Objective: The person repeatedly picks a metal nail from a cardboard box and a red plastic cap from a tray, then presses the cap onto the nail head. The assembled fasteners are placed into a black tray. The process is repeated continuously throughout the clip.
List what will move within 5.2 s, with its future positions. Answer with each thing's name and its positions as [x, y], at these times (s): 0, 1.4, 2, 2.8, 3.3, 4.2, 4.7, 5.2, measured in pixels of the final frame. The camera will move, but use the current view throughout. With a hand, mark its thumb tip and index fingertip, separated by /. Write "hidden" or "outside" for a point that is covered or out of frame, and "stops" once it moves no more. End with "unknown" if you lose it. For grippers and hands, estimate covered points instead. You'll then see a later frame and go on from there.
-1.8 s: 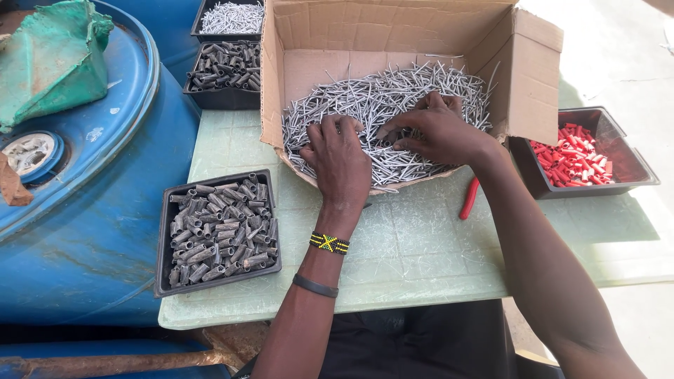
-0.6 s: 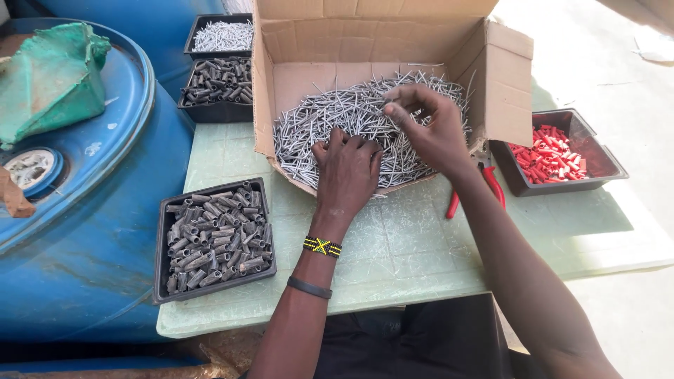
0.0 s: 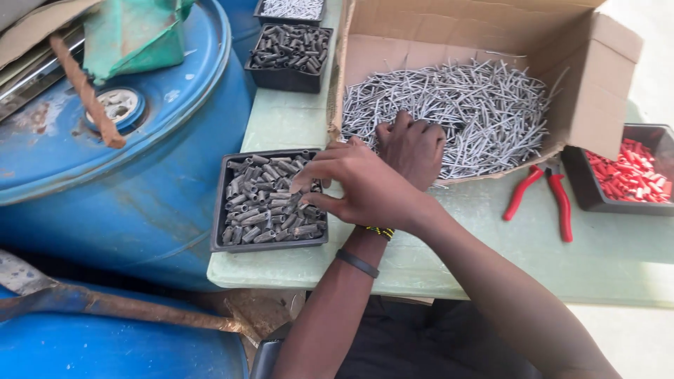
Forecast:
left hand: [442, 142]/[437, 143] [417, 139]/[428, 123] [444, 107]/[461, 108] [395, 98]/[398, 89] [382, 109]/[393, 87] [391, 112]/[404, 103] stops
right hand: [302, 199]/[301, 191] [452, 118]/[445, 112] [455, 133]/[452, 138] [457, 116]/[444, 118] [427, 117]/[413, 100] [428, 122]/[416, 108] [439, 119]/[430, 113] [445, 108]/[438, 112]

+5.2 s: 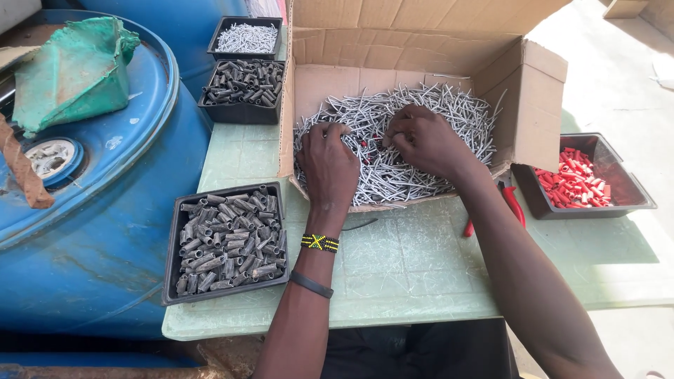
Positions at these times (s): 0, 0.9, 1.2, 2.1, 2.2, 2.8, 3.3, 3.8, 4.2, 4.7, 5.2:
left hand: [335, 143]/[348, 133] [337, 145]/[347, 134] [335, 145]/[346, 133] [338, 149]/[344, 137] [337, 148]/[344, 137] [376, 131]/[374, 123] [377, 130]/[374, 124] [376, 134]/[374, 122] [373, 132]/[373, 120] [370, 137]/[370, 123] [368, 141]/[369, 130]
right hand: [392, 137]/[387, 141] [400, 138]/[384, 132] [391, 142]/[383, 146] [376, 145]/[387, 134] [380, 141]/[390, 136] [382, 134]/[380, 126] [383, 135]/[380, 124] [378, 138]/[380, 121] [381, 137]/[377, 123] [380, 139]/[375, 128] [376, 143]/[376, 124]

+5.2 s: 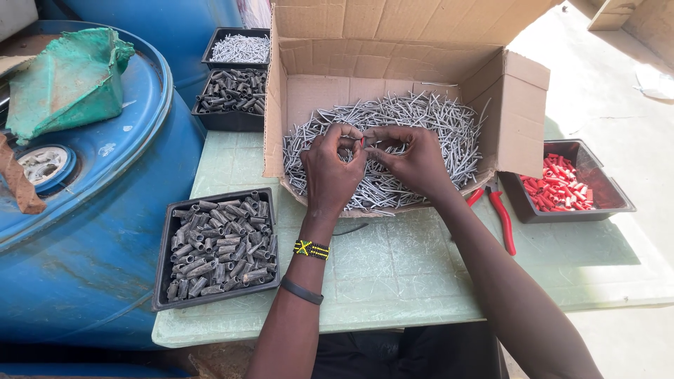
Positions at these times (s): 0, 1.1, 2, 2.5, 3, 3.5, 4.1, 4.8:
short dark grey plastic sleeve: [366, 143] [371, 148] [383, 140] hidden hidden hidden hidden hidden
left hand: [357, 146]/[358, 136] [362, 146]/[374, 139] [364, 185]/[360, 180] [365, 166]/[351, 168] [362, 166]/[350, 169] [349, 150]/[341, 160] [332, 146]/[345, 159] [342, 166]/[351, 160]
right hand: [364, 149]/[364, 131] [375, 147]/[374, 134] [392, 135]/[379, 126] [237, 250]/[214, 254] [191, 231]/[172, 240] [361, 180]/[351, 159] [553, 101]/[552, 93] [378, 150]/[373, 148]

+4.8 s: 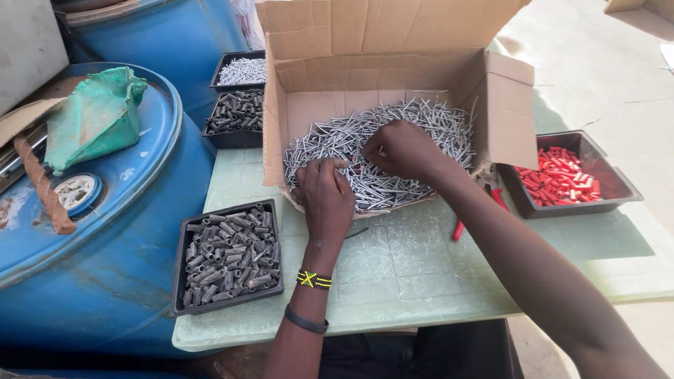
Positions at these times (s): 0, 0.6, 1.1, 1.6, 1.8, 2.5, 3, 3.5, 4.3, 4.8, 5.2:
left hand: [337, 176]/[345, 170] [334, 176]/[343, 172] [354, 131]/[362, 118] [351, 157]/[357, 156] [349, 158]/[354, 157] [341, 168]/[345, 173] [337, 164]/[341, 172] [332, 167]/[343, 175] [336, 170]/[348, 174] stops
right hand: [370, 158]/[366, 156] [360, 158]/[363, 155] [368, 148]/[371, 153] [374, 132]/[379, 125] [378, 126]/[374, 117] [366, 151]/[358, 156] [358, 160]/[370, 172] [365, 171]/[355, 168] [363, 170]/[359, 171] [361, 158]/[358, 150] [365, 164]/[359, 162]

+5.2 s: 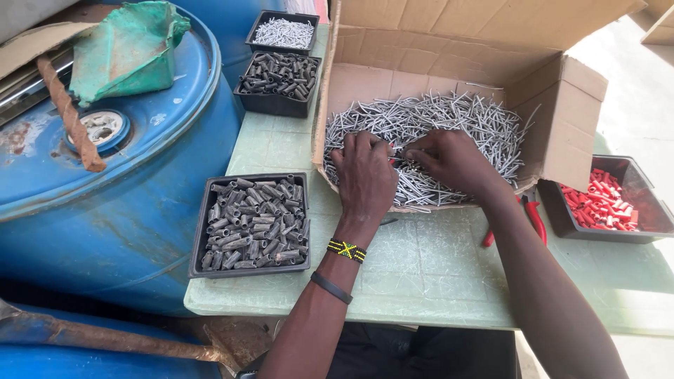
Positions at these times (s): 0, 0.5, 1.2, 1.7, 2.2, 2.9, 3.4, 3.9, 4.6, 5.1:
short dark grey plastic sleeve: hidden [419, 154] [345, 194] [252, 236] hidden hidden hidden hidden hidden hidden
right hand: [412, 155]/[404, 151] [418, 159]/[410, 147] [348, 198]/[344, 187] [256, 240]/[254, 235] [359, 211]/[338, 229] [506, 139]/[489, 138] [395, 165]/[397, 162] [393, 155]/[396, 151] [407, 154]/[401, 154] [409, 147]/[396, 139]

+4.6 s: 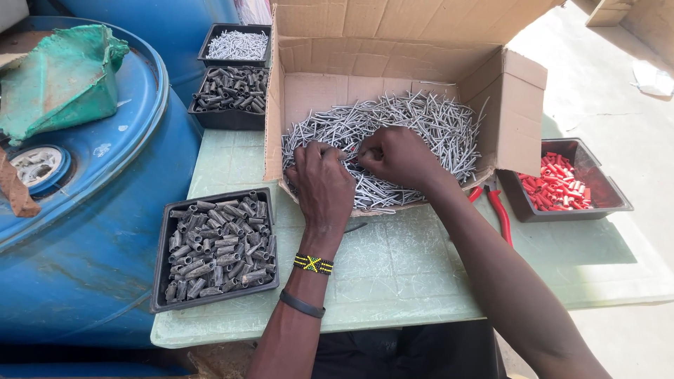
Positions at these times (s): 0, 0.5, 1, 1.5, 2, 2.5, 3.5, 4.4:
right hand: [366, 157]/[361, 157] [368, 150]/[355, 143] [375, 138]/[359, 129] [365, 153]/[362, 150] [359, 157]/[357, 154] [358, 150]/[358, 151] [607, 129]/[592, 127] [358, 162]/[358, 148]

